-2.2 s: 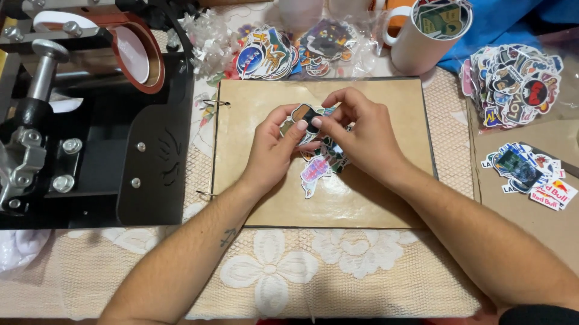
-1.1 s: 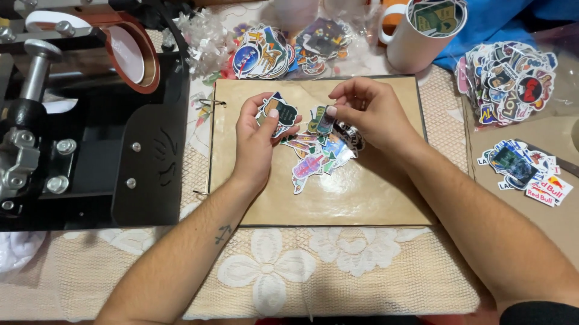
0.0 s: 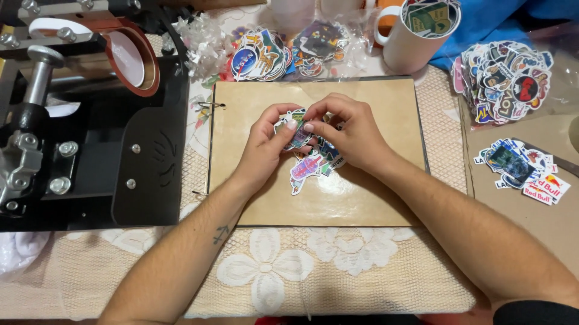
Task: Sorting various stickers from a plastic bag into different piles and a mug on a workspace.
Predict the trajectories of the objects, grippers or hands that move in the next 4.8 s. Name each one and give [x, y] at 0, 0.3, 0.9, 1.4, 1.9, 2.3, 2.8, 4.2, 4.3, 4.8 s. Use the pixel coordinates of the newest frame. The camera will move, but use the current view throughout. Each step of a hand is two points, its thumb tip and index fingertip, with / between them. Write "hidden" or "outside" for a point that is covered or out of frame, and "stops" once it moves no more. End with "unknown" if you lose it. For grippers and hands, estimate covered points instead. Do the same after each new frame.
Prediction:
stack of assorted stickers: [291, 129] [271, 113] [273, 113] [275, 115] [288, 121] [250, 106] [246, 108] [292, 132] stops
green and grey sticker: [297, 131] [272, 108] [274, 108] [276, 109] [287, 112] hidden hidden hidden hidden hidden
pink drink cup sticker: [306, 167] [306, 167] [301, 167] [300, 146] [299, 122] [249, 101] [244, 104] hidden hidden hidden
green, pink and orange patterned sticker: [296, 142] [296, 142] [296, 142] [296, 142] [296, 142] [296, 142] [286, 135] [314, 138] stops
left hand: [292, 122]/[300, 109] [274, 119]/[268, 94] [274, 120]/[268, 95] [276, 124]/[272, 97] [286, 122]/[290, 100] [245, 110]/[238, 89] [240, 111]/[231, 91] [306, 132]/[308, 127] [304, 130]/[306, 125] [311, 138]/[311, 128]
right hand: [307, 125]/[305, 117] [307, 155]/[305, 132] [310, 170]/[302, 152] [299, 168]/[302, 163] [304, 124]/[301, 131] [315, 111]/[309, 106] [297, 151]/[296, 122] [321, 144]/[329, 127] [324, 140]/[329, 130] [318, 147]/[324, 121]

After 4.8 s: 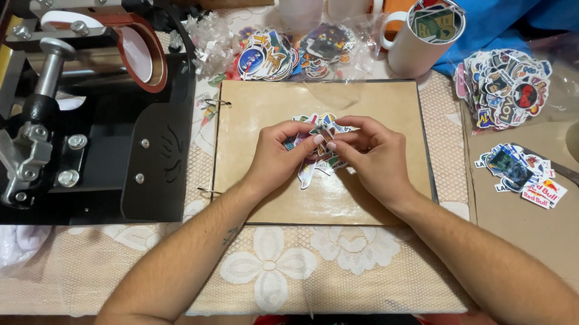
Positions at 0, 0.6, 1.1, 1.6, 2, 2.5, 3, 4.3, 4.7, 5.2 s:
stack of assorted stickers: [303, 132] [302, 131] [296, 127] [306, 133] [306, 134] [292, 130] [277, 115] [295, 123] [293, 133] [290, 133]
pink drink cup sticker: hidden hidden hidden hidden hidden [293, 127] [272, 112] hidden [298, 155] [289, 156]
purple lighter sticker: [306, 172] [306, 172] [306, 172] [306, 172] [306, 172] [306, 172] [306, 172] [323, 126] [330, 104] [309, 117]
cookie sticker: hidden hidden [340, 132] [327, 136] [324, 135] [307, 132] [286, 112] [299, 119] [282, 136] [288, 132]
green, pink and orange patterned sticker: [324, 137] [322, 140] [325, 138] [327, 142] [382, 140] [527, 170] stops
left hand: [320, 137]/[320, 128] [317, 133]/[319, 128] [315, 132]/[318, 127] [323, 137]/[325, 130] [323, 143]/[320, 127] [309, 134]/[286, 92] [287, 117]/[278, 103] [318, 146]/[301, 103] [312, 137]/[303, 105] [281, 101]/[294, 99]
right hand: [327, 146]/[334, 121] [335, 137]/[332, 136] [355, 126]/[347, 133] [337, 131]/[331, 130] [392, 152]/[393, 133] outside/[577, 144] [334, 170]/[326, 156] [321, 122]/[321, 121] [333, 95]/[331, 95] [312, 117]/[318, 116]

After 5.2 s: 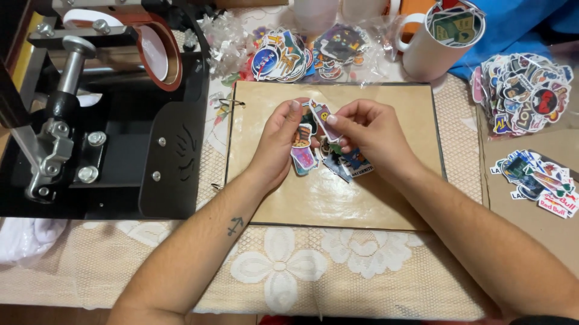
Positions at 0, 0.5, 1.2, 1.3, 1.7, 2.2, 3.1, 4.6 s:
stack of assorted stickers: [305, 135] [284, 118] [290, 120] [291, 122] [292, 124] [294, 124] [303, 128] [307, 131]
pink drink cup sticker: [304, 158] [301, 157] [308, 180] [302, 134] [291, 120] [291, 121] [300, 136] [303, 138]
purple lighter sticker: [325, 120] [285, 113] [290, 119] [289, 118] hidden hidden hidden hidden
cookie sticker: [303, 135] [282, 130] [284, 135] [285, 137] [287, 141] [288, 141] [295, 151] [297, 153]
small round cartoon sticker: hidden hidden [294, 219] [294, 219] [294, 219] [298, 204] [309, 121] [316, 127]
left hand: [298, 103]/[310, 101] [279, 111]/[278, 94] [278, 100]/[289, 96] [273, 98]/[290, 96] [265, 98]/[294, 98] [266, 96]/[299, 99] [298, 115]/[307, 107] [305, 118]/[314, 107]
right hand: [329, 120]/[334, 119] [289, 225]/[298, 161] [316, 194]/[307, 180] [311, 147]/[308, 135] [287, 207]/[290, 181] [308, 205]/[298, 192] [346, 150]/[337, 134] [354, 159]/[361, 124]

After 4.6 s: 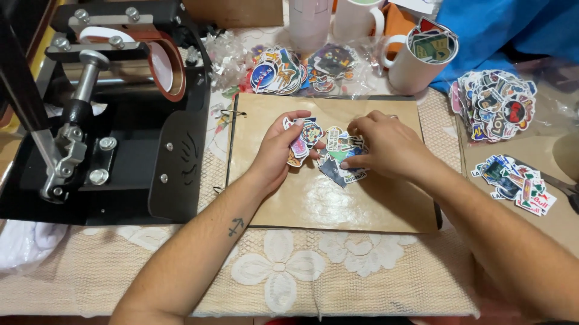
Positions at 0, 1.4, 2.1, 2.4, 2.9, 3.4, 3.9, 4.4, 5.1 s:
stack of assorted stickers: [302, 139] [292, 135] [297, 135] [292, 138] [292, 140] [305, 150] [305, 150] [298, 142] [307, 149]
Tung Tung Sahur sticker: [338, 140] [325, 107] [293, 118] [289, 124] hidden hidden hidden hidden hidden
blue and green sticker: [346, 155] [308, 128] [308, 120] [305, 127] [303, 131] hidden hidden hidden hidden
La Vaca Saturnita sticker: hidden [345, 162] [345, 162] [345, 162] [346, 156] [311, 152] [309, 145] [305, 135] [315, 133]
playing card sticker: hidden hidden hidden hidden [354, 141] [330, 132] [319, 140] [294, 134] hidden
yellow and red label sticker: hidden hidden hidden hidden hidden hidden [338, 149] [342, 151] [317, 137]
left hand: [300, 126]/[308, 117] [301, 121]/[304, 114] [305, 122]/[304, 115] [300, 126]/[300, 113] [295, 119]/[303, 115] [313, 131]/[321, 129] [303, 117]/[320, 123] [301, 126]/[310, 116] [307, 125]/[319, 126]
right hand: [346, 164]/[351, 132] [325, 126]/[326, 120] [308, 143]/[318, 128] [345, 153]/[339, 128] [349, 155]/[347, 137] [324, 143]/[321, 119] [318, 128]/[316, 125] [344, 167]/[340, 146] [316, 155]/[326, 127]

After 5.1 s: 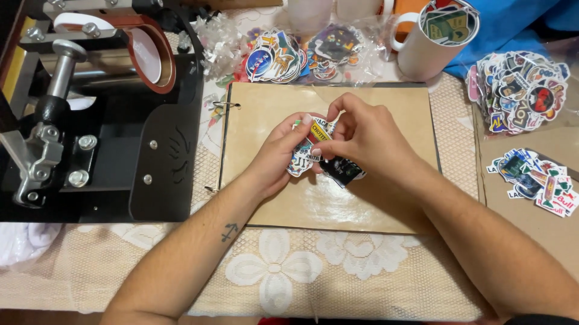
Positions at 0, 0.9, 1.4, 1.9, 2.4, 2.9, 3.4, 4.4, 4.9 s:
stack of assorted stickers: [308, 146] [297, 139] [297, 139] [297, 138] [299, 139] [301, 141] [300, 139] [304, 143] [306, 143]
La Vaca Saturnita sticker: [317, 129] [302, 129] [302, 129] [302, 128] [304, 129] [305, 131] [305, 128] hidden hidden
yellow and red label sticker: [318, 134] [303, 133] [304, 131] [303, 131] [305, 132] [307, 133] [306, 132] [315, 140] hidden
black square sticker: [341, 171] [340, 168] [343, 165] [343, 167] [351, 84] [348, 1] hidden hidden hidden
Bombardino crocodile sticker: hidden hidden hidden hidden [346, 162] [346, 162] [346, 162] [344, 123] [322, 135]
left hand: [307, 120]/[321, 120] [298, 119]/[308, 110] [297, 118]/[308, 110] [297, 117]/[308, 111] [298, 118]/[310, 110] [301, 121]/[313, 113] [301, 119]/[312, 112] [314, 128]/[318, 117] [321, 141]/[321, 114]
right hand: [316, 154]/[328, 122] [349, 170]/[344, 154] [351, 178]/[342, 148] [345, 170]/[348, 157] [364, 88]/[363, 81] outside/[368, 13] [355, 88]/[363, 91] [351, 131]/[351, 118] [330, 140]/[335, 120]

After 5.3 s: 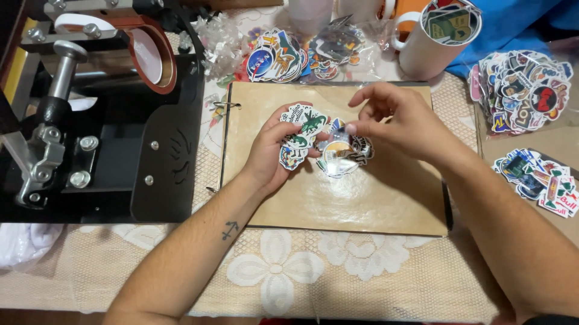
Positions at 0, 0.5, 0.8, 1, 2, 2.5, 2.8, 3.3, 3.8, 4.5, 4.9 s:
stack of assorted stickers: [299, 136] [297, 136] [296, 137] [296, 137] [302, 145] [293, 140] [291, 136] [302, 146] [306, 140] [477, 1] [474, 17]
Tung Tung Sahur sticker: [338, 163] [338, 163] [336, 163] [345, 149] [333, 118] [308, 119] [307, 117] [311, 117] [301, 117] outside outside
round orange and white sticker: [337, 152] [337, 152] [337, 152] [336, 159] [314, 138] [291, 142] [287, 136] [298, 146] hidden hidden hidden
round black and red sticker: hidden hidden hidden hidden [339, 146] [339, 146] [336, 141] [316, 134] [325, 131] outside [524, 10]
left hand: [302, 128]/[310, 108] [302, 129]/[306, 105] [302, 131]/[306, 104] [304, 130]/[306, 106] [302, 118]/[314, 111] [300, 124]/[302, 111] [301, 119]/[301, 110] [303, 116]/[311, 114] [313, 122]/[313, 108] outside [499, 14]/[501, 2]
right hand: [349, 133]/[351, 105] [342, 182]/[346, 139] [339, 179]/[345, 141] [343, 165]/[348, 142] [329, 129]/[330, 126] [337, 160]/[332, 129] [334, 149]/[332, 133] [319, 149]/[319, 141] [371, 94]/[370, 80] [477, 28]/[485, 20] [488, 26]/[480, 26]

